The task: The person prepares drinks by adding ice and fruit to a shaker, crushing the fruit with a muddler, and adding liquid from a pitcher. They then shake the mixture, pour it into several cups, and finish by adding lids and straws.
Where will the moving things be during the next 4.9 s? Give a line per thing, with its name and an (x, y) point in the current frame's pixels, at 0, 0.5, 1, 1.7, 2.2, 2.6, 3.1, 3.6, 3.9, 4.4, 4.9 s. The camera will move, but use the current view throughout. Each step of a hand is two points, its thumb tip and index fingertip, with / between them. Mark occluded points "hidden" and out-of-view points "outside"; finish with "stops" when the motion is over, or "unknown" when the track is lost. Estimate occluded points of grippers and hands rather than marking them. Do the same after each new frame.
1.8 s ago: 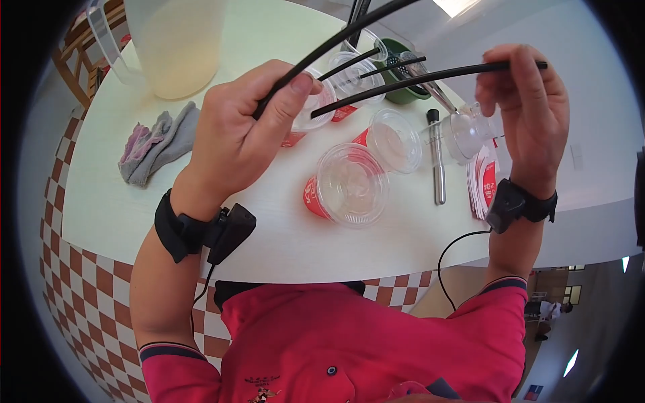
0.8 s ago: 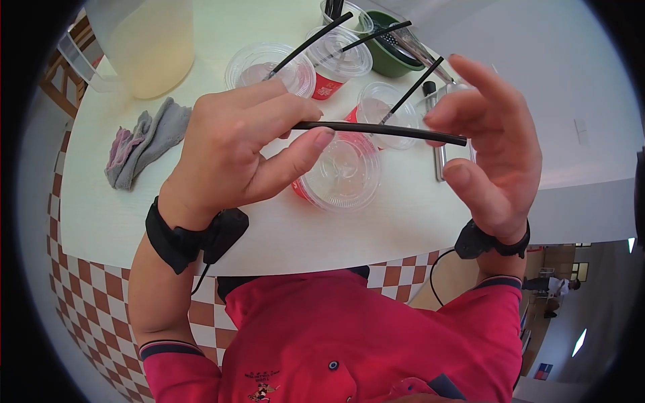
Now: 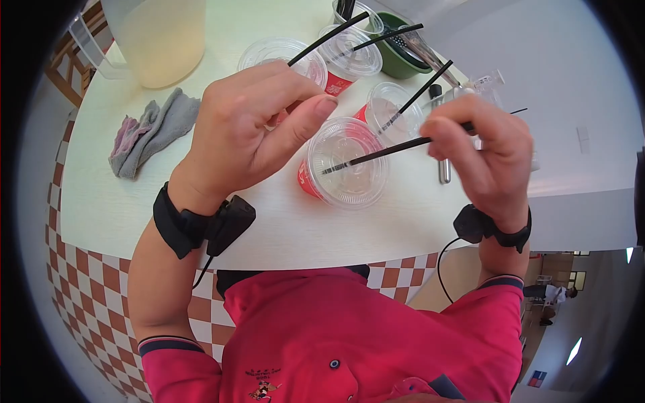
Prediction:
black straw: (398, 148) (371, 129) (371, 129) (371, 129) (371, 129) (371, 129) (371, 129) (371, 129) (371, 129) (371, 129) (388, 111)
left hand: (329, 104)/(314, 103) (348, 165)/(327, 126) (539, 347)/(535, 295) (545, 306)/(512, 273) (516, 312)/(517, 267) (511, 312)/(514, 267) (518, 298)/(523, 258) (524, 292)/(535, 259) (529, 289)/(544, 258) (537, 283)/(561, 254) (387, 128)/(413, 107)
right hand: (436, 126)/(431, 128) (426, 280)/(438, 236) unknown

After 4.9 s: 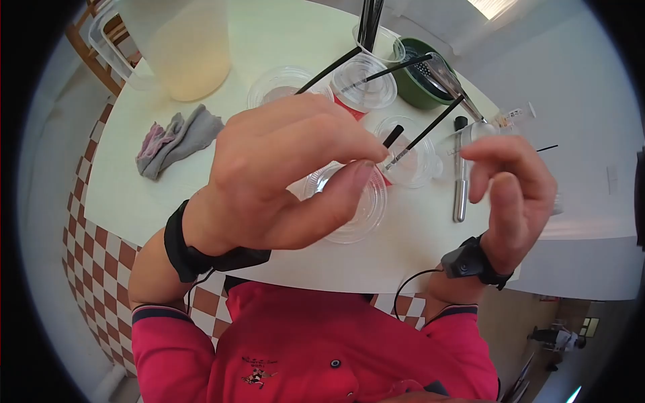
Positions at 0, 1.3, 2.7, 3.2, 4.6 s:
black straw: (381, 151) (452, 127) (393, 118) (444, 130) hidden
black straw: (322, 75) (322, 75) (332, 86) hidden hidden
left hand: (353, 177)/(379, 157) (394, 201)/(411, 163) (304, 125)/(305, 88) (348, 120)/(348, 78) (351, 131)/(347, 91)
right hand: (491, 187)/(469, 160) (444, 109)/(439, 122) (347, 46)/(334, 58) (441, 67)/(427, 65) (375, 7)/(386, 23)

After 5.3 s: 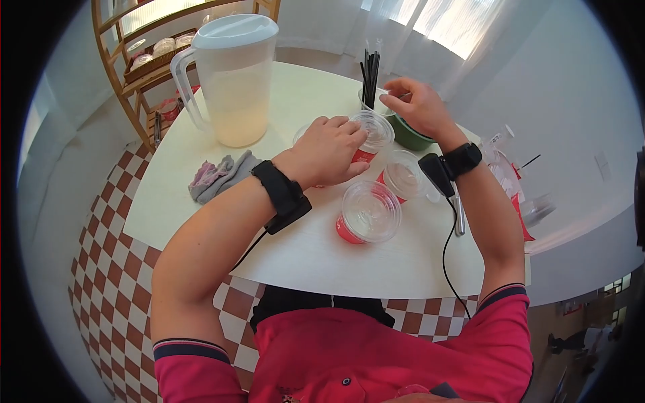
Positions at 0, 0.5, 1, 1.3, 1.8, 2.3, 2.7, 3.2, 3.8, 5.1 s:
clear plastic cup: (364, 217) (364, 217) (374, 219) (377, 216) (399, 220) (347, 185) (337, 212) (352, 220) (349, 214) (349, 214)
clear plastic cup: (398, 178) (398, 178) (398, 178) (398, 178) (398, 178) (398, 178) (398, 178) (398, 178) (398, 178) (418, 171)
clear plastic lid: (371, 211) (371, 211) (374, 214) (378, 209) (402, 210) (352, 166) (344, 205) (360, 213) stops
clear plastic lid: (404, 174) (404, 174) (404, 174) (404, 174) (404, 174) (404, 174) (404, 174) (404, 174) (404, 174) (421, 163)
red paper cup sleeve: (348, 232) (359, 232) (370, 233) (383, 231) (383, 236) (383, 242) (380, 242) (499, 236) stops
red paper cup sleeve: (385, 184) (385, 184) (385, 184) (385, 184) (385, 184) (385, 184) (385, 184) (385, 184) (385, 184) (495, 213)
left hand: (362, 164)/(360, 136) (366, 169)/(375, 137) (378, 243)/(407, 187) (380, 234)/(408, 179) (403, 241)/(428, 171) (361, 210)/(383, 123) (341, 232)/(370, 171) (346, 229)/(381, 181) (401, 208)/(427, 165) (419, 185)/(447, 147)
right hand: (383, 99)/(388, 89) (434, 178)/(441, 157) (429, 212)/(435, 202) (420, 223)/(425, 208) (384, 257)/(422, 183) (381, 270)/(410, 195) (389, 263)/(404, 216) (491, 233)/(515, 216) (424, 234)/(429, 216) (487, 223)/(509, 198)

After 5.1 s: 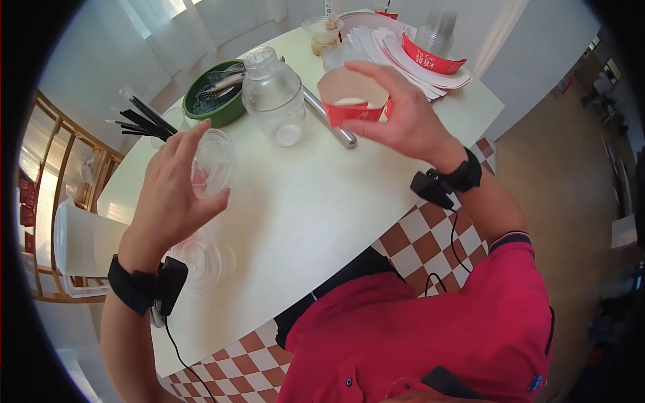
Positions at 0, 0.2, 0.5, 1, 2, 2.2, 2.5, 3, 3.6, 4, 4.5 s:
clear plastic cup: (216, 168) (232, 176) stops
clear plastic cup: (176, 173) (176, 173) (176, 173) (180, 175) (146, 145) (135, 140) (135, 148) (166, 174) (175, 178) stops
clear plastic lid: (207, 162) (225, 171) (221, 165) stops
clear plastic lid: (172, 167) (172, 167) (172, 167) (175, 167) (130, 134) (121, 132) (110, 139) (157, 166) (164, 173) stops
red paper cup sleeve: (354, 99) (370, 69) (360, 80) (364, 84) stops
red paper cup sleeve: hidden hidden hidden (188, 189) (155, 163) (149, 162) (213, 112) (399, 45) (389, 64) stops
red paper cup sleeve: (183, 227) (183, 227) (183, 227) (183, 227) (183, 227) (183, 227) (183, 227) (183, 227) (183, 227) (183, 233) (183, 240)
left hand: (216, 190)/(204, 122) (233, 198)/(226, 135) (240, 195)/(222, 135) (181, 186)/(162, 142) (144, 162)/(124, 105) (135, 163)/(112, 104) (119, 159)/(104, 110) (160, 186)/(147, 139) (175, 191)/(148, 148) (171, 246)/(147, 199) (171, 250)/(146, 204)
right hand: (346, 127)/(348, 68) (363, 77)/(373, 45) (358, 89)/(373, 64) (369, 84)/(372, 52) (158, 195)/(148, 90) (152, 200)/(140, 94) (214, 142)/(215, 53) (385, 41)/(400, 31) (397, 44)/(397, 32) (344, 75)/(336, 68) (239, 210)/(222, 214)

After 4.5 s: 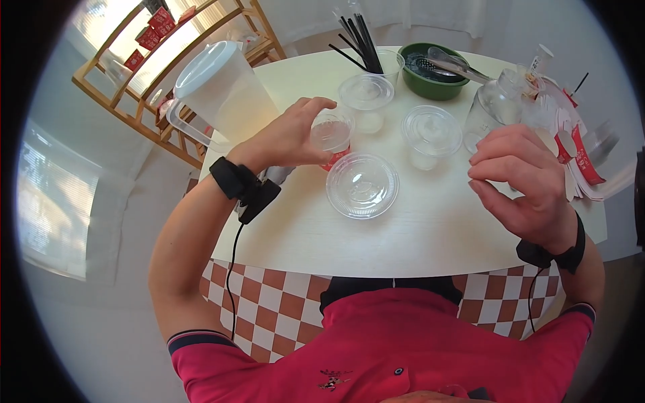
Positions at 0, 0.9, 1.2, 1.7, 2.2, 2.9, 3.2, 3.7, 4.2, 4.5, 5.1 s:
clear plastic cup: (361, 190) (361, 190) (361, 190) (361, 190) (361, 190) (361, 190) (361, 190) (376, 197) (394, 207) (396, 208) (374, 199)
clear plastic cup: (331, 138) (343, 74) (305, 114) (303, 133) (313, 130) (322, 129) stops
clear plastic lid: (362, 185) (362, 185) (362, 185) (362, 185) (362, 185) (362, 185) (362, 185) (371, 188) (393, 202) (397, 197) (440, 125)
clear plastic lid: (329, 129) (306, 47) (285, 95) (288, 119) (308, 120) stops
red paper cup sleeve: (336, 158) (401, 125) (609, 158) (582, 170) stops
left hand: (331, 158)/(331, 105) (321, 89)/(307, 17) (284, 124)/(291, 68) (288, 143)/(293, 97) (310, 147)/(307, 97) (333, 179)/(339, 117) (367, 224)/(382, 153) (382, 222)/(399, 162) (399, 234)/(420, 175) (410, 235)/(425, 171) (452, 160)/(452, 105)
right hand: (481, 178)/(483, 172) (387, 170)/(406, 62) (603, 152)/(615, 133) (577, 164)/(588, 159) (597, 172)/(602, 154) (413, 190)/(412, 169) (399, 217)/(401, 164) (388, 229)/(393, 170) (386, 232)/(397, 164) (386, 238)/(391, 174) (371, 230)/(387, 165)

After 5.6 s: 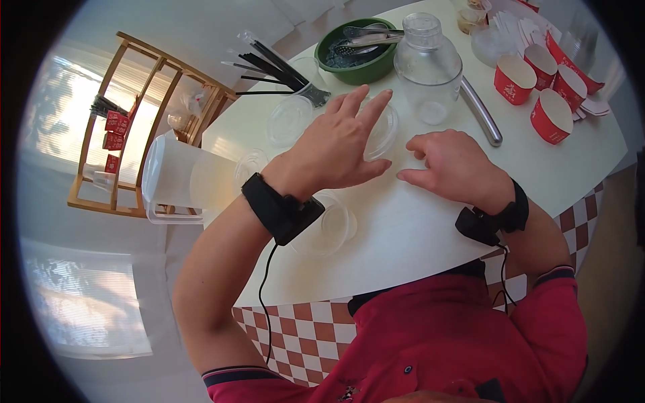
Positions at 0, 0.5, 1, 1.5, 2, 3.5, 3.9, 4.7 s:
clear plastic cup: (379, 138) (387, 157) (372, 157) stops
clear plastic cup: (294, 125) (294, 125) (294, 125) (294, 125) (294, 125) (302, 141) (317, 128) (308, 132)
clear plastic lid: (372, 127) (377, 148) (292, 110) (297, 115) (287, 109) (266, 130) (259, 127) (262, 169)
clear plastic lid: (373, 131) (378, 150) (293, 112) (298, 117) (290, 110) (272, 127) (264, 124) (266, 167)
clear plastic lid: (290, 120) (290, 120) (290, 120) (290, 120) (290, 120) (280, 125) (271, 122) (272, 165)
left hand: (382, 163)/(385, 92) (389, 185)/(390, 113) (314, 125)/(284, 83) (317, 137)/(293, 92) (293, 136)/(279, 85) (270, 157)/(266, 115) (268, 158)/(250, 117) (267, 197)/(251, 154)
right hand: (405, 178)/(416, 154) (374, 188)/(376, 135) (376, 191)/(376, 130) (374, 192)/(382, 117) (370, 197)/(381, 100) (279, 176)/(258, 118) (299, 164)/(286, 108) (310, 162)/(274, 107)

